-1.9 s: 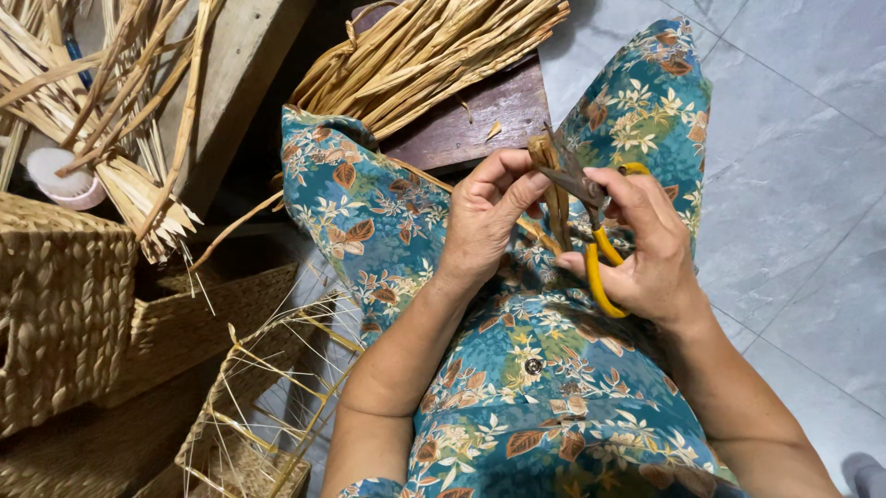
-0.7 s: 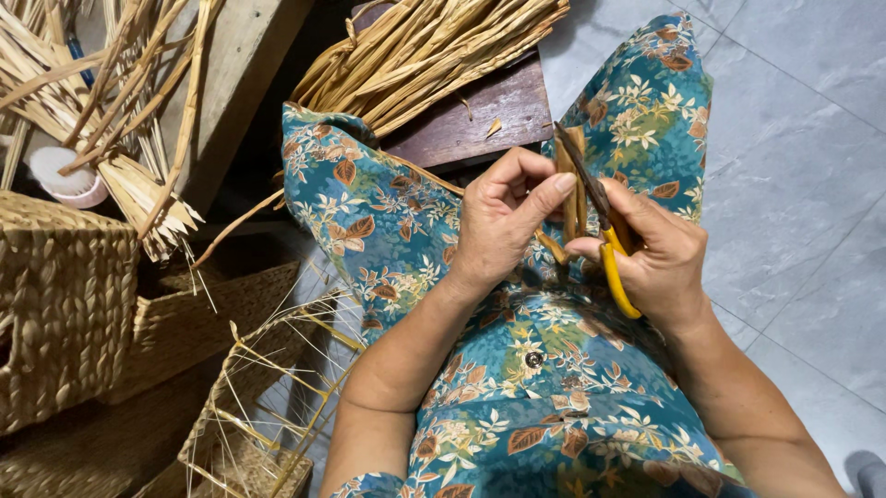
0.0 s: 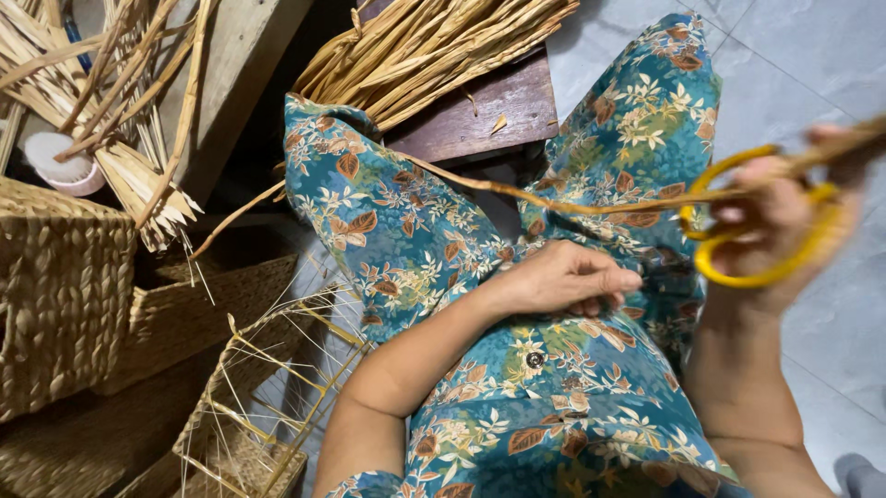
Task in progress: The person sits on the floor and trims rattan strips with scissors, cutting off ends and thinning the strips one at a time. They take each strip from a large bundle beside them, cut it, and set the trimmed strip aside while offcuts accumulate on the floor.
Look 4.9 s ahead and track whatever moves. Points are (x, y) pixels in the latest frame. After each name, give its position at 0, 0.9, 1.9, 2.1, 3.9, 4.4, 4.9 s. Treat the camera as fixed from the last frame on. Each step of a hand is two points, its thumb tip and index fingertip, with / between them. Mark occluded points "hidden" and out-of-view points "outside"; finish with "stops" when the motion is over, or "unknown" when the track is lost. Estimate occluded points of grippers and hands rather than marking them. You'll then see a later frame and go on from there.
yellow-handled scissors: (803, 187) (865, 198) (632, 201) (632, 198) (717, 146) (720, 150) (710, 146)
dried rattan strip: (581, 209) (574, 254) (575, 258) (576, 259) (176, 102) hidden hidden
left hand: (623, 265)/(620, 280) (495, 151)/(508, 145) (539, 189)/(546, 175) (541, 192)/(549, 177) outside unknown
right hand: (762, 179)/(802, 156) (817, 189)/(851, 171) (602, 224)/(625, 173) (596, 232)/(620, 173) (706, 149)/(702, 138) (713, 152)/(705, 143) (699, 147)/(694, 134)

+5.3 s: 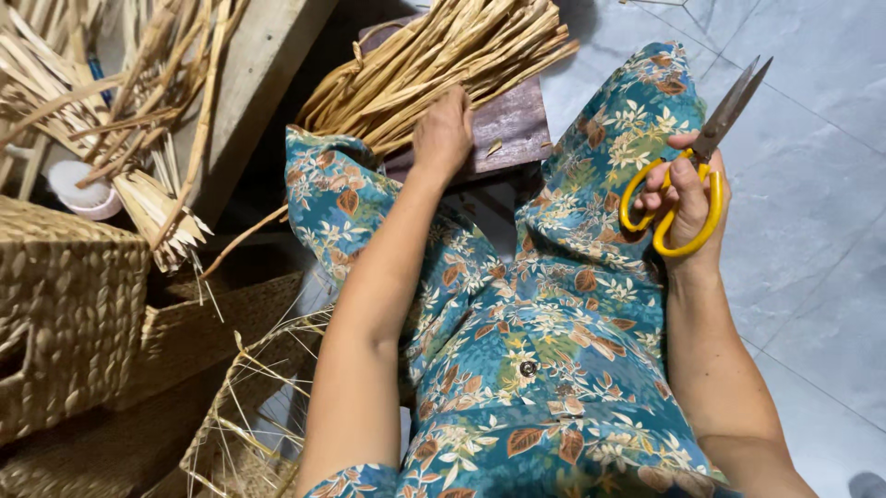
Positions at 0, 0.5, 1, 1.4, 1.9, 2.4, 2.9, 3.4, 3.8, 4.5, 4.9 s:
yellow-handled scissors: (695, 158) (680, 150) (699, 123) (647, 139) (585, 173) (550, 215) (555, 220) (579, 168) (577, 146) (561, 213) (548, 220)
dried rattan strip: (450, 111) (431, 207) (461, 232) (452, 230) (492, 267) (502, 260) (505, 249) (504, 253) (509, 259) (496, 251) (499, 255)
left hand: (468, 106)/(463, 102) (515, 181)/(528, 180) (539, 226)/(548, 230) (557, 232)/(550, 204) (503, 184)/(513, 165) (505, 190)/(512, 174) (499, 189)/(510, 175) (514, 206)/(516, 193) (513, 203)/(521, 187) (502, 189)/(501, 169) (507, 194)/(503, 180)
right hand: (681, 158)/(678, 142) (652, 159)/(660, 133) (641, 153)/(672, 100) (592, 172)/(620, 123) (546, 212)/(570, 135) (518, 255)/(545, 178) (526, 253)/(544, 186) (539, 206)/(561, 152) (546, 191)/(553, 145) (530, 239)/(546, 173) (519, 245)/(538, 182)

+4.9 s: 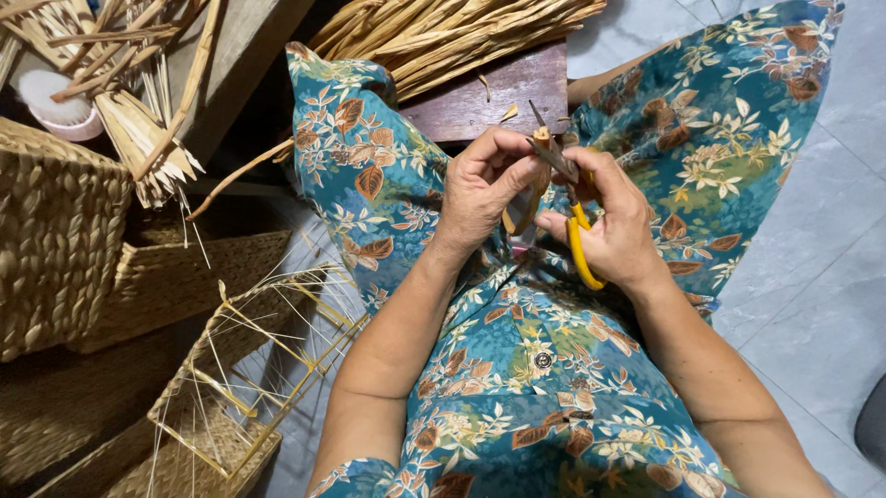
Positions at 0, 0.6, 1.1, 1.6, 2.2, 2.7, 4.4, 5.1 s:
yellow-handled scissors: (572, 196) (583, 187) (760, 157) (849, 255) (724, 180) (702, 191) (830, 199) (641, 108)
dried rattan strip: (515, 228) (512, 228) (530, 185) (606, 222) (573, 296) (576, 297) hidden hidden
left hand: (533, 165)/(530, 150) (539, 162)/(536, 148) (592, 215)/(598, 228) (452, 118)/(471, 103) (560, 185)/(568, 162) (567, 204)/(575, 172) outside (487, 68)/(490, 58)
right hand: (538, 220)/(568, 155) (546, 208)/(564, 163) (705, 149)/(746, 128) outside (670, 206)/(719, 135) (661, 208)/(699, 153) (883, 168)/(858, 176) (623, 119)/(635, 87)

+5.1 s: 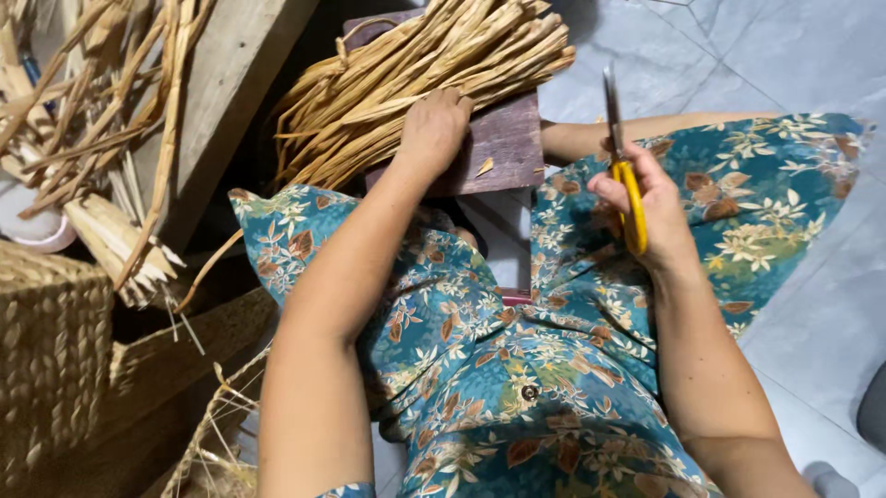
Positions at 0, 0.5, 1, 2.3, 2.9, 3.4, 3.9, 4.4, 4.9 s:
yellow-handled scissors: (620, 163) (622, 163) (706, 110) (543, 154) (552, 158) (562, 131) (689, 95) (573, 137) (577, 126)
dried rattan strip: hidden (459, 116) (483, 156) (479, 225) (482, 227) (481, 223) (495, 185) (496, 226) (496, 213)
left hand: (460, 117)/(463, 108) (469, 111)/(465, 103) (516, 142)/(526, 128) (498, 99)/(499, 89) (506, 98)/(502, 99) (522, 110)/(524, 90) (573, 199)/(572, 217) (538, 118)/(538, 95) (521, 116)/(529, 83)
right hand: (602, 178)/(613, 140) (604, 183)/(613, 146) (663, 141)/(693, 82) (505, 185)/(538, 106) (515, 179)/(532, 119) (527, 160)/(548, 115) (627, 112)/(666, 65) (534, 171)/(569, 101) (538, 159)/(568, 91)

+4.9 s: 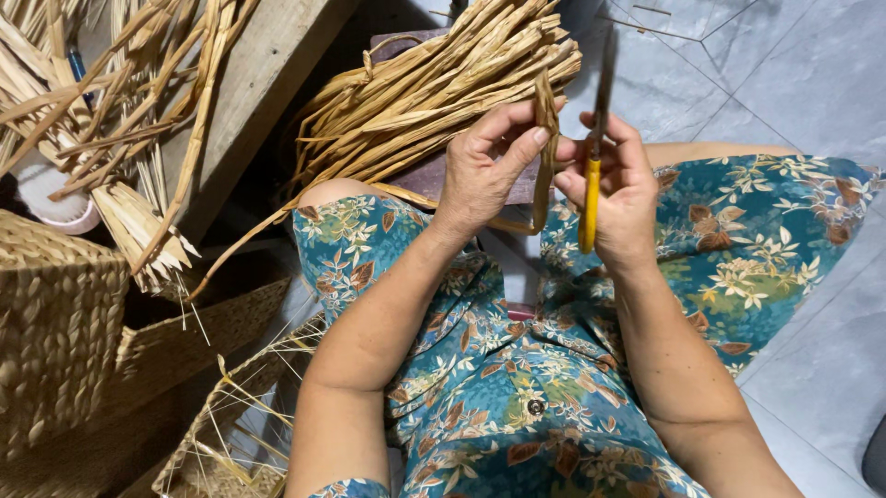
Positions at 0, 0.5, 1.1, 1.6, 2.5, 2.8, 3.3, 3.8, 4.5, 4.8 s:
yellow-handled scissors: (595, 149) (572, 154) (581, 169) (567, 170) (609, 145) (801, 165) (854, 209) (659, 162) (654, 154) (535, 197)
dried rattan strip: (512, 227) (511, 242) (510, 229) (511, 235) (517, 237) (606, 202) (589, 196) (510, 224) (501, 236) (498, 143)
left hand: (542, 136)/(552, 106) (544, 137)/(550, 117) (537, 129)/(532, 116) (541, 135)/(537, 123) (553, 150)/(560, 137) (590, 192)/(615, 201) (429, 79)/(453, 63) (511, 141)/(518, 132) (513, 143)/(524, 137) (474, 113)/(505, 122)
right hand: (555, 178)/(588, 116) (539, 184)/(563, 129) (538, 192)/(576, 130) (528, 193)/(569, 132) (579, 156)/(604, 122) (775, 122)/(814, 95) (798, 156)/(843, 119) (618, 187)/(642, 123) (616, 178)/(627, 143) (519, 218)/(525, 168)

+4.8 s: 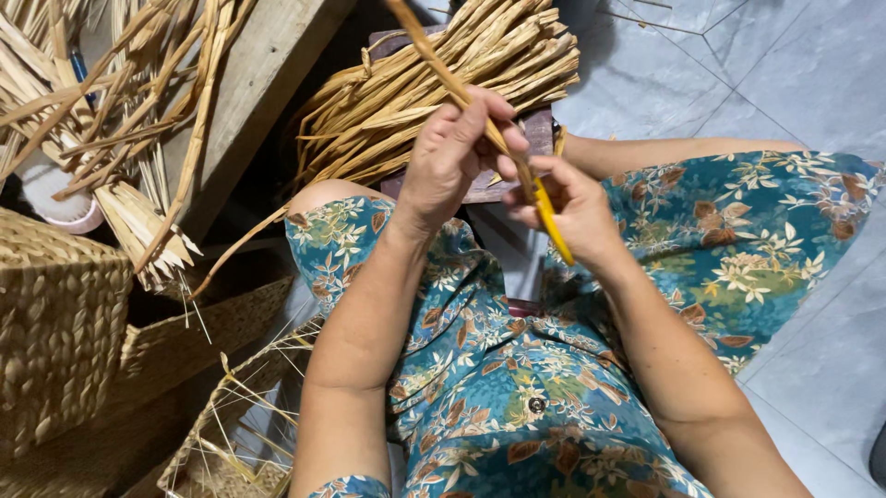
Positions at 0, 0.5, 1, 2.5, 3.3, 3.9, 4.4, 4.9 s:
yellow-handled scissors: (534, 191) (535, 187) (736, 127) (587, 187) (634, 149) (642, 142) (680, 136) (670, 144)
dried rattan strip: (496, 136) (472, 162) (682, 103) hidden hidden hidden hidden hidden
dried rattan strip: hidden hidden hidden hidden hidden (493, 127) (545, 210) (547, 228)
left hand: (469, 105)/(502, 114) (397, 100)/(437, 111) (485, 135)/(495, 156) outside (468, 110)/(466, 104) (513, 122)/(508, 113) (570, 186)/(572, 185) (593, 198)/(593, 188)
right hand: (519, 212)/(525, 162) (534, 208)/(534, 172) (682, 147)/(707, 124) (561, 194)/(562, 153) (600, 164)/(631, 119) (613, 155)/(641, 112) (644, 154)/(677, 109) (627, 161)/(661, 119)

